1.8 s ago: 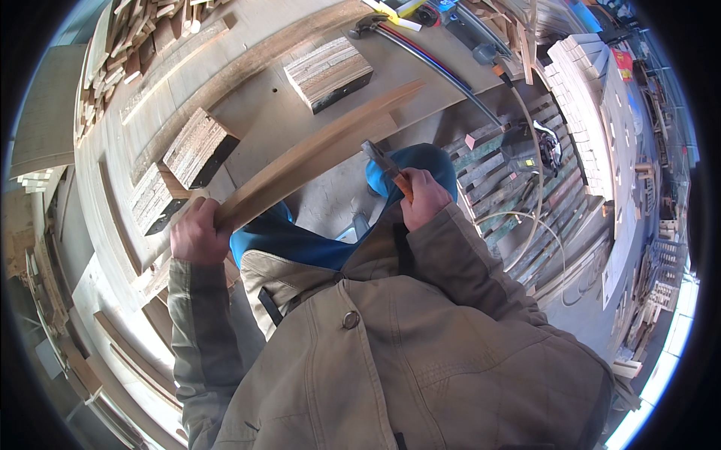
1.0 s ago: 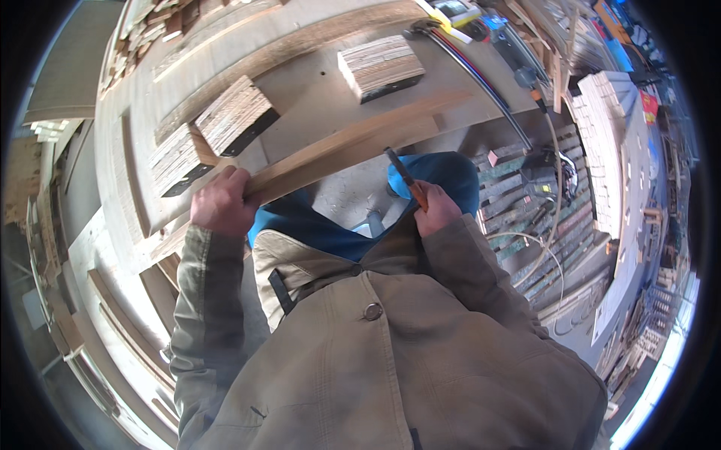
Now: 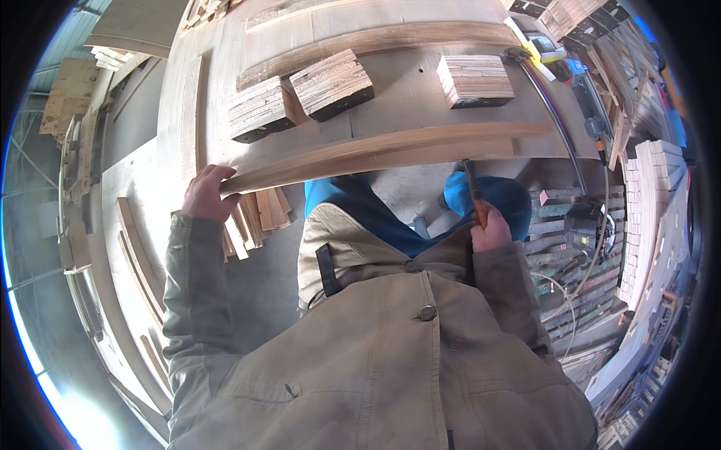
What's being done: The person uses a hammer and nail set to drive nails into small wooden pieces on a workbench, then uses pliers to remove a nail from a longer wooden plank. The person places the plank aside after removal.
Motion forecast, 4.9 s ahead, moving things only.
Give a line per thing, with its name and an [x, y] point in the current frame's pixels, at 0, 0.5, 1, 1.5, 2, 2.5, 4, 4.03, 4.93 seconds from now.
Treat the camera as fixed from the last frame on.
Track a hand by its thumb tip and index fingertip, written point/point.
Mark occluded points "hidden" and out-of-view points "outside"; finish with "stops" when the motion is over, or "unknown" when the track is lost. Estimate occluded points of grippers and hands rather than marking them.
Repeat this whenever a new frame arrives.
long wooden plank: [381, 150] [390, 146] [416, 148] stops
left hand: [234, 196]/[230, 173] [250, 188]/[241, 180] [326, 170]/[312, 160] [330, 169]/[319, 154] [330, 172]/[318, 162] [329, 173]/[319, 161] [333, 172]/[326, 161] [334, 172]/[325, 161] [331, 168]/[321, 155]
right hand: [477, 225]/[477, 203] [472, 224]/[474, 206] [466, 228]/[464, 210] [470, 230]/[469, 213] [476, 232]/[475, 215] [474, 222]/[475, 208] [459, 221]/[463, 219] [458, 221]/[461, 219] [451, 221]/[456, 218]

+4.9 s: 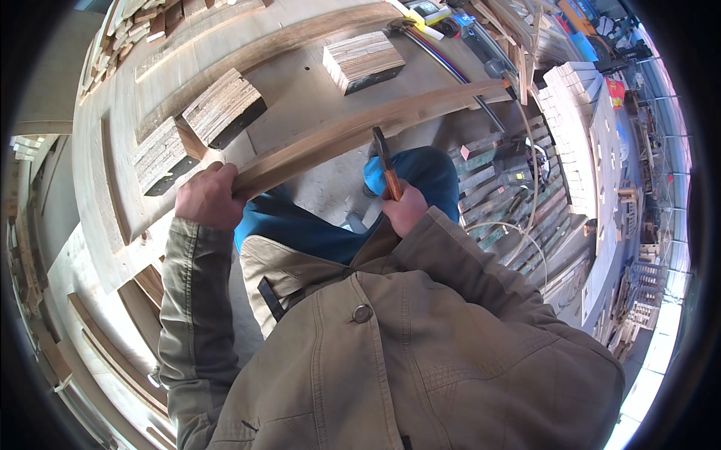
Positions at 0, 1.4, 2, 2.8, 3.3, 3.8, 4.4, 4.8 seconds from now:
orange-handled pliers: [388, 166] [387, 173] [372, 163] [386, 174] [373, 174] [368, 170] [355, 158] [355, 153]
right hand: [380, 203]/[384, 199] [379, 210]/[382, 204] [358, 200]/[360, 195] [382, 211]/[378, 199] [358, 200]/[352, 189] [352, 183]/[348, 179] [333, 166]/[331, 166] [326, 163]/[324, 161]

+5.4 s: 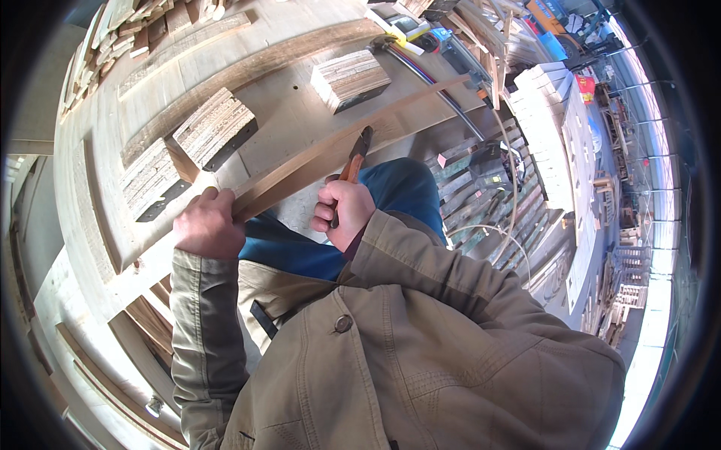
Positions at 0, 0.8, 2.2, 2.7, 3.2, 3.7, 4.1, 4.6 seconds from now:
long wooden plank: [306, 160] [303, 155] [297, 159] [296, 157] [306, 143] [346, 130] [348, 112] outside
orange-handled pliers: [353, 165] [362, 167] [359, 202] [356, 205] [361, 205] [362, 203] [374, 191] [384, 187]
left hand: [235, 216]/[229, 206] [236, 215]/[221, 207] [236, 215]/[218, 204] [234, 217]/[217, 201] [204, 244]/[183, 217] [300, 174]/[296, 128] [329, 131]/[321, 107] unknown
right hand: [323, 194]/[331, 185] [346, 211]/[348, 193] [380, 224]/[370, 203] [378, 228]/[368, 207] [379, 230]/[373, 209] [377, 228]/[369, 212] [375, 220]/[375, 207] [385, 218]/[378, 203]

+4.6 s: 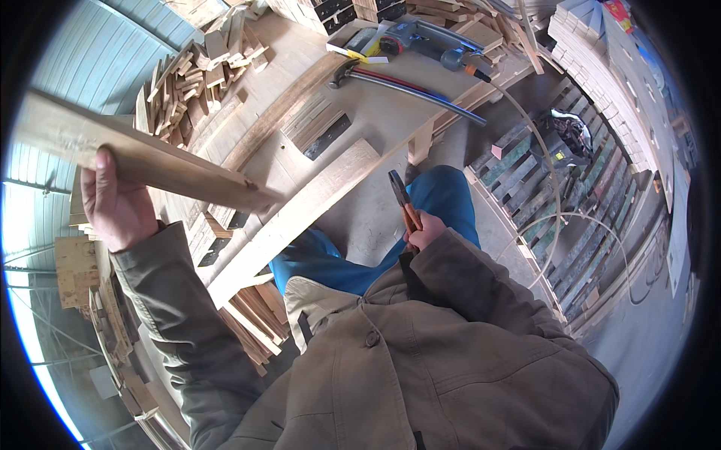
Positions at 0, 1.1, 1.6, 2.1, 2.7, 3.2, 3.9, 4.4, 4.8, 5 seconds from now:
long wooden plank: [141, 160] [275, 233] [278, 238] [289, 231] [286, 230] [261, 233] [264, 244] [274, 237] stops
orange-handled pliers: [406, 204] [434, 164] [432, 148] [432, 143] [423, 153] [411, 183] [376, 222] [384, 209] [387, 206] [388, 202]
left hand: [107, 160]/[106, 145] [255, 258]/[253, 243] [258, 256]/[264, 244] [283, 270]/[277, 256] [270, 250]/[259, 240] [247, 259]/[237, 251] [274, 240]/[263, 233] [285, 233]/[272, 228] [288, 232]/[278, 226] [291, 231]/[277, 226]
right hand: [410, 234]/[405, 220] [422, 187]/[419, 158] [423, 175]/[420, 143] [419, 176]/[415, 147] [408, 189]/[403, 163] [407, 220]/[399, 196] [393, 249]/[381, 226] [407, 238]/[391, 215] stops

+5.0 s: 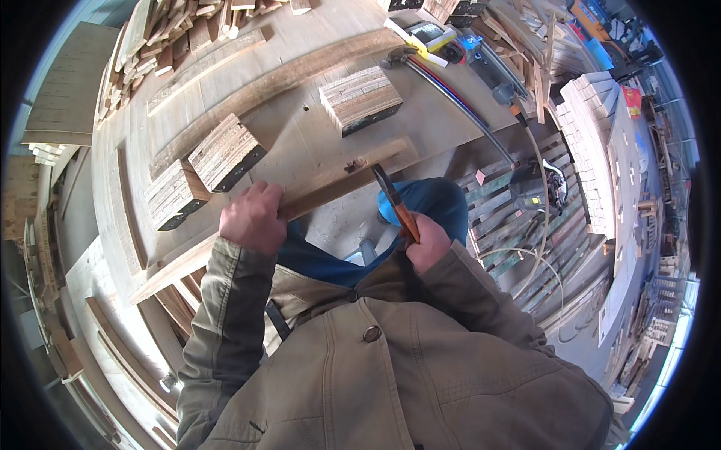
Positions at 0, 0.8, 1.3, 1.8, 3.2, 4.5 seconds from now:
orange-handled pliers: [397, 204] [397, 203] [396, 206] [399, 204] [398, 203] [372, 206]
right hand: [413, 243]/[400, 217] [407, 246]/[399, 220] [408, 247]/[398, 221] [409, 245]/[401, 218] [393, 238]/[398, 234] [342, 231]/[349, 235]

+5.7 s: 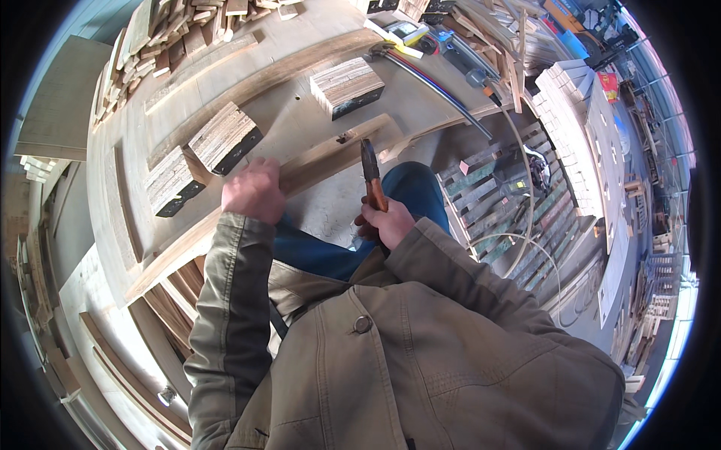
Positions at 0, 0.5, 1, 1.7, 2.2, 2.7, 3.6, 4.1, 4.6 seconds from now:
orange-handled pliers: [373, 180] [367, 180] [357, 177] [350, 171] [352, 171] [355, 171] [366, 189] [370, 200] [369, 204]
right hand: [362, 206]/[361, 207] [351, 195]/[347, 200] [343, 184]/[337, 189] [328, 172]/[325, 179] [323, 189]/[329, 190] [324, 196]/[334, 198] [359, 228]/[360, 216] [384, 223]/[379, 205] [386, 227]/[376, 207]

